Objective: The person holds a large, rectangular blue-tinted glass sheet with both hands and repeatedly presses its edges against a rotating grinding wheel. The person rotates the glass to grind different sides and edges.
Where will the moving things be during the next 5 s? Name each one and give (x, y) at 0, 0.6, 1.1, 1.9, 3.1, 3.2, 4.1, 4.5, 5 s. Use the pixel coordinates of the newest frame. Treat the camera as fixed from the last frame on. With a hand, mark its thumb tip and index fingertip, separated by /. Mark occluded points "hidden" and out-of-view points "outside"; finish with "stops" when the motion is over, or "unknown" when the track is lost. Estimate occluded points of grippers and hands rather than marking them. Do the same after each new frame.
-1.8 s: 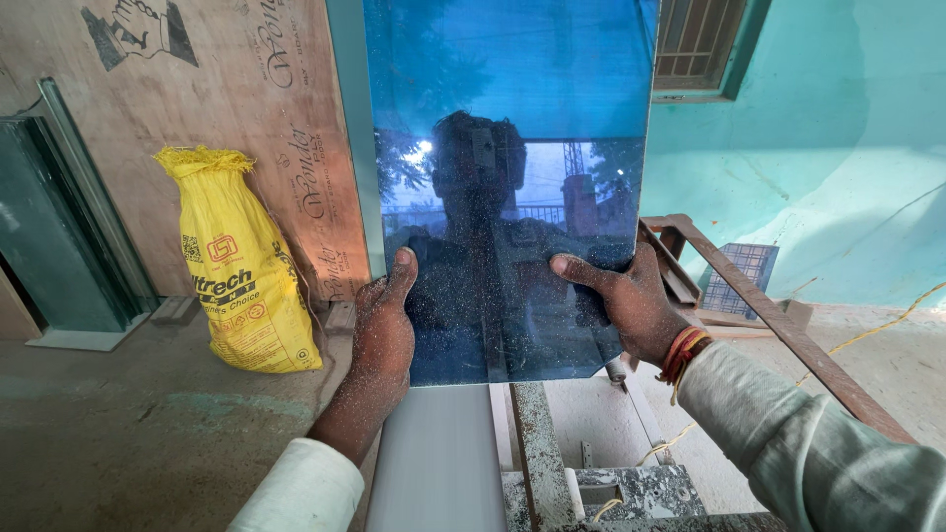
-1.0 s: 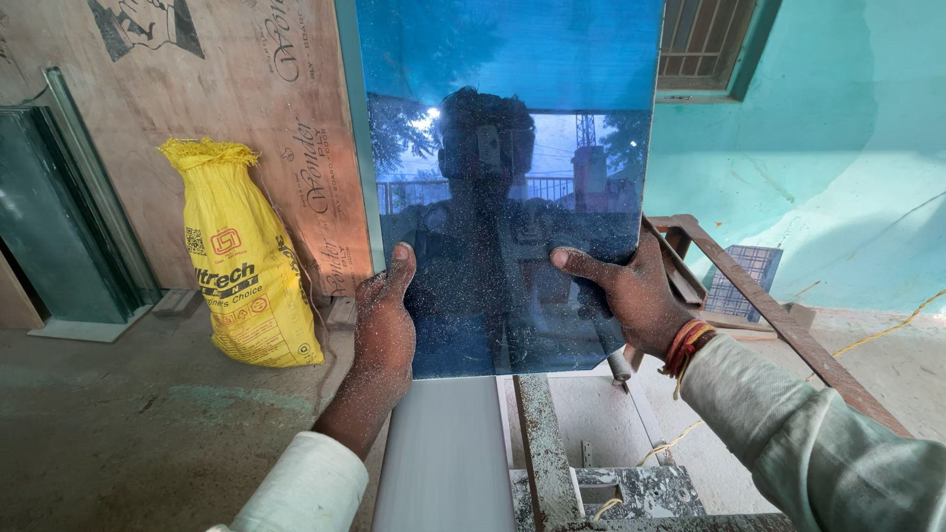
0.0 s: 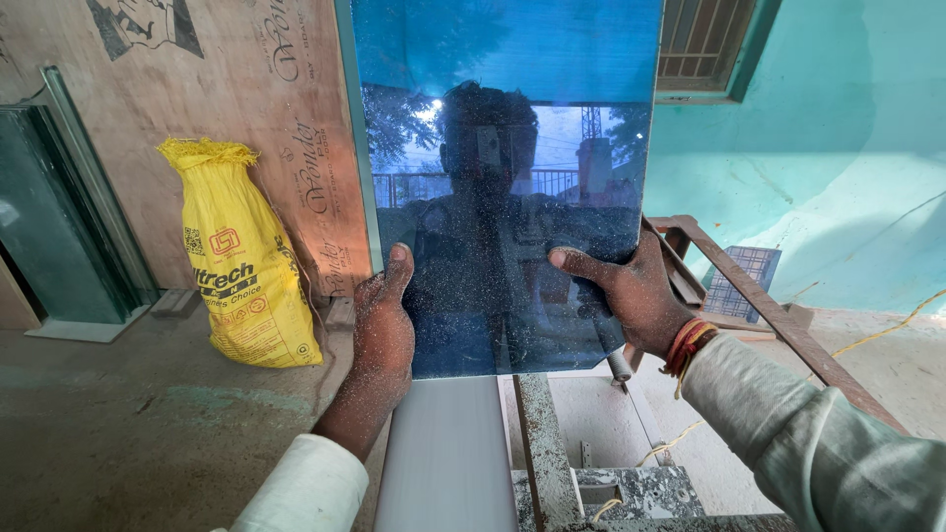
blue-tinted glass sheet: (510, 177) (509, 181) (488, 179) (425, 177) (381, 187) (386, 187) (473, 176) (506, 174) (512, 178)
left hand: (402, 245)/(407, 265) (402, 245)/(417, 264) (381, 247)/(391, 257) (319, 251)/(342, 260) (272, 256)/(276, 262) (275, 256)/(293, 263) (357, 254)/(356, 255) (389, 248)/(414, 260) (393, 252)/(424, 265)
right hand: (556, 261)/(580, 222) (559, 262)/(583, 221) (539, 262)/(557, 238) (480, 267)/(489, 266) (442, 278)/(485, 265) (447, 277)/(486, 267) (526, 273)/(532, 264) (555, 270)/(572, 251) (562, 272)/(579, 251)

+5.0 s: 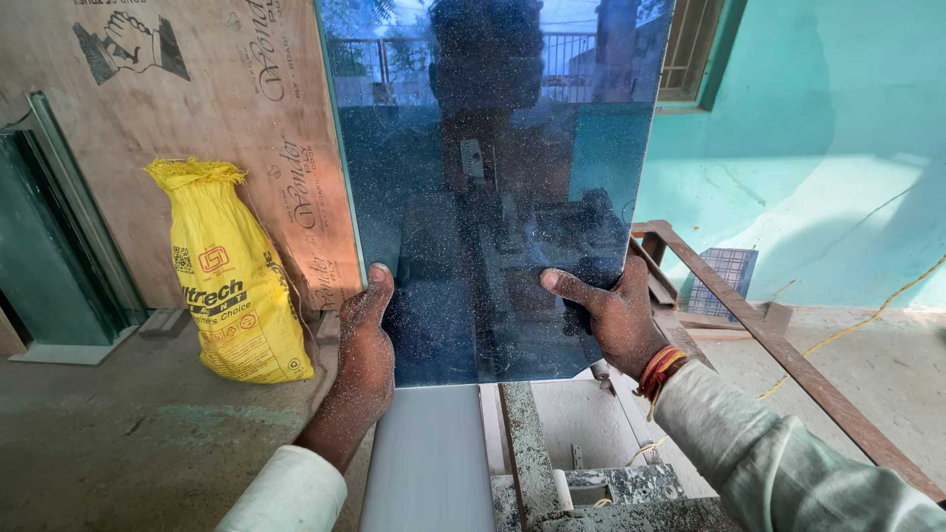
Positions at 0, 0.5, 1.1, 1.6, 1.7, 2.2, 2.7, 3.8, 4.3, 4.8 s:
blue-tinted glass sheet: (495, 189) (482, 190) (449, 192) (415, 199) (407, 200) (364, 207) (386, 206) (486, 199) stops
left hand: (380, 266)/(412, 277) (374, 267)/(381, 276) (342, 270)/(366, 273) (308, 278)/(322, 282) (300, 278)/(320, 279) (263, 291)/(275, 285) (281, 289)/(289, 283) (385, 272)/(391, 275) (383, 275)/(412, 278) (376, 280)/(364, 273)
right hand: (547, 281)/(564, 258) (538, 275)/(549, 258) (511, 277)/(518, 277) (477, 286)/(494, 281) (471, 288)/(488, 287) (434, 294)/(444, 290) (452, 290)/(467, 285) (543, 280)/(547, 278) (553, 286)/(566, 259) (546, 286)/(562, 255)

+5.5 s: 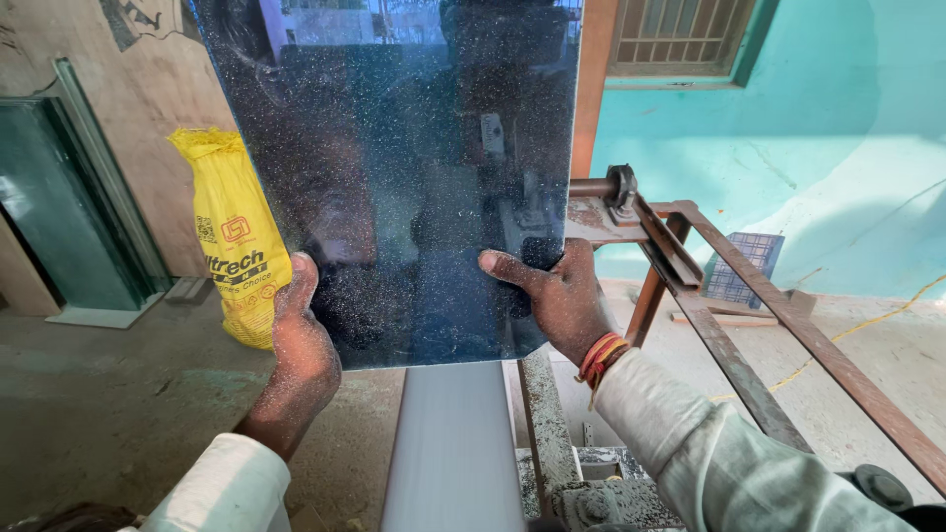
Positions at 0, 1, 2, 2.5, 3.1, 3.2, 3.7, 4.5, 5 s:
blue-tinted glass sheet: (417, 171) (462, 169) (502, 172) (434, 181) (405, 185) (402, 185) (397, 184) (513, 177) (477, 174)
left hand: (302, 259)/(306, 249) (341, 257)/(335, 243) (389, 247)/(385, 248) (321, 260)/(315, 248) (296, 266)/(298, 258) (291, 264)/(290, 257) (282, 265)/(292, 257) (401, 257)/(381, 251) (359, 263)/(341, 250)
right hand: (484, 264)/(491, 258) (522, 260)/(526, 246) (553, 257)/(561, 260) (494, 265)/(516, 275) (473, 272)/(479, 269) (469, 271)/(475, 269) (470, 268)/(475, 264) (571, 263)/(582, 255) (541, 271)/(546, 261)

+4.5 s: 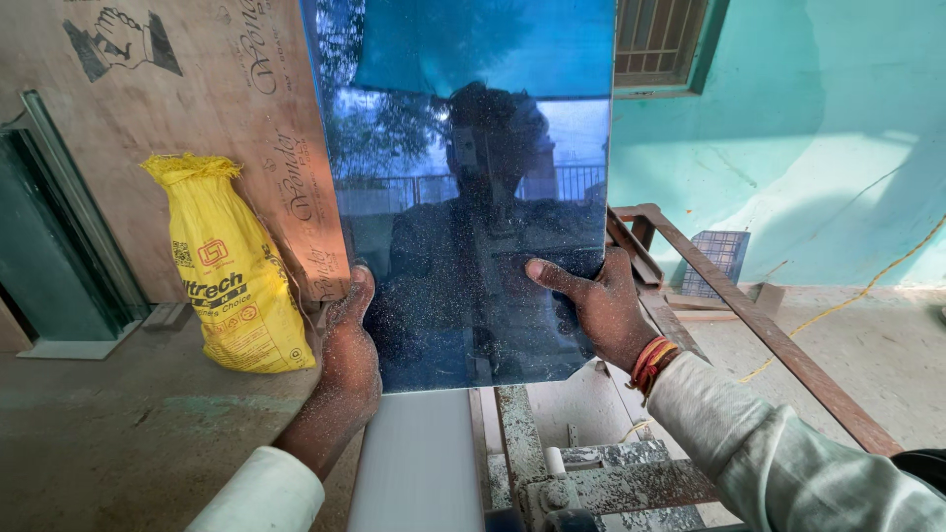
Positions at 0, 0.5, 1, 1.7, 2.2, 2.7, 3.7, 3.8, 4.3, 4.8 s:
blue-tinted glass sheet: (473, 189) (436, 188) (345, 197) (452, 190) (498, 180) (481, 233) (491, 207) (499, 209) (477, 206) (469, 212)
left hand: (364, 274)/(347, 268) (321, 282)/(306, 269) (230, 298)/(249, 286) (332, 283)/(318, 270) (402, 218)/(418, 226) (390, 227)/(402, 247) (417, 268)/(410, 286) (425, 269)/(418, 287) (402, 266)/(384, 291) (391, 274)/(377, 296)
right hand: (532, 271)/(546, 263) (502, 282)/(508, 271) (425, 294)/(430, 278) (518, 282)/(522, 268) (566, 228)/(564, 257) (567, 251)/(564, 271) (555, 254)/(573, 228) (558, 249)/(571, 245) (537, 250)/(540, 252) (535, 254)/(538, 257)

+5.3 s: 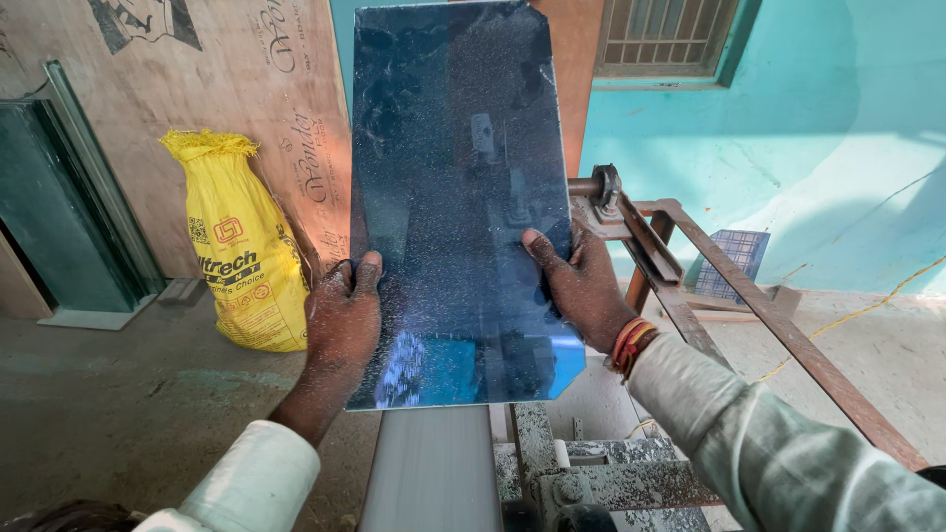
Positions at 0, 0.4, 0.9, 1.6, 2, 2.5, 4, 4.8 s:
blue-tinted glass sheet: (460, 201) (421, 212) (404, 211) (492, 210) (489, 160) (375, 175) (430, 226) (463, 246)
left hand: (376, 258)/(360, 273) (335, 267)/(333, 290) (314, 266)/(309, 294) (407, 259)/(400, 280) (391, 246)/(394, 266) (272, 264)/(286, 282) (327, 271)/(319, 290) (378, 203)/(326, 245)
right hand: (523, 238)/(528, 246) (485, 247)/(487, 245) (474, 252)/(471, 252) (562, 244)/(562, 263) (571, 216)/(572, 207) (465, 230)/(468, 217) (499, 254)/(495, 271) (493, 245)/(507, 256)

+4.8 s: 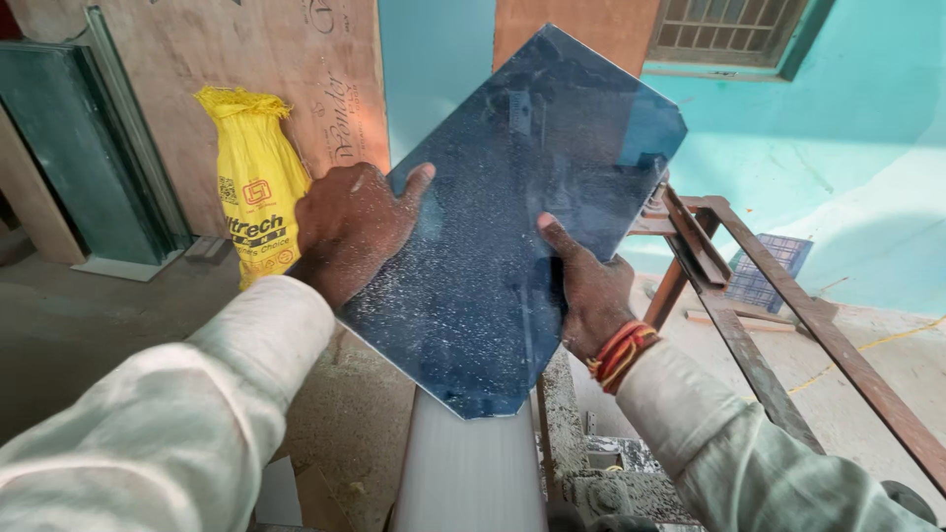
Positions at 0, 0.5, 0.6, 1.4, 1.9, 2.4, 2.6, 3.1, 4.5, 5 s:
blue-tinted glass sheet: (510, 219) (528, 175) (529, 167) (534, 155) (520, 231) (546, 162) (554, 156) (518, 181) (589, 263) (620, 269)
left hand: (429, 168)/(372, 207) (428, 135)/(372, 173) (427, 129)/(369, 167) (428, 114)/(375, 161) (439, 170)/(385, 210) (440, 117)/(383, 166) (446, 111)/(387, 162) (428, 114)/(360, 169) (397, 294)/(392, 306) (436, 296)/(437, 300)
right hand: (542, 219)/(551, 233) (556, 201)/(558, 203) (554, 197)/(558, 204) (561, 191)/(566, 202) (557, 223)/(566, 236) (574, 191)/(582, 227) (579, 189)/(578, 199) (703, 134)/(840, 92) (744, 208)/(763, 246) (776, 216)/(801, 256)

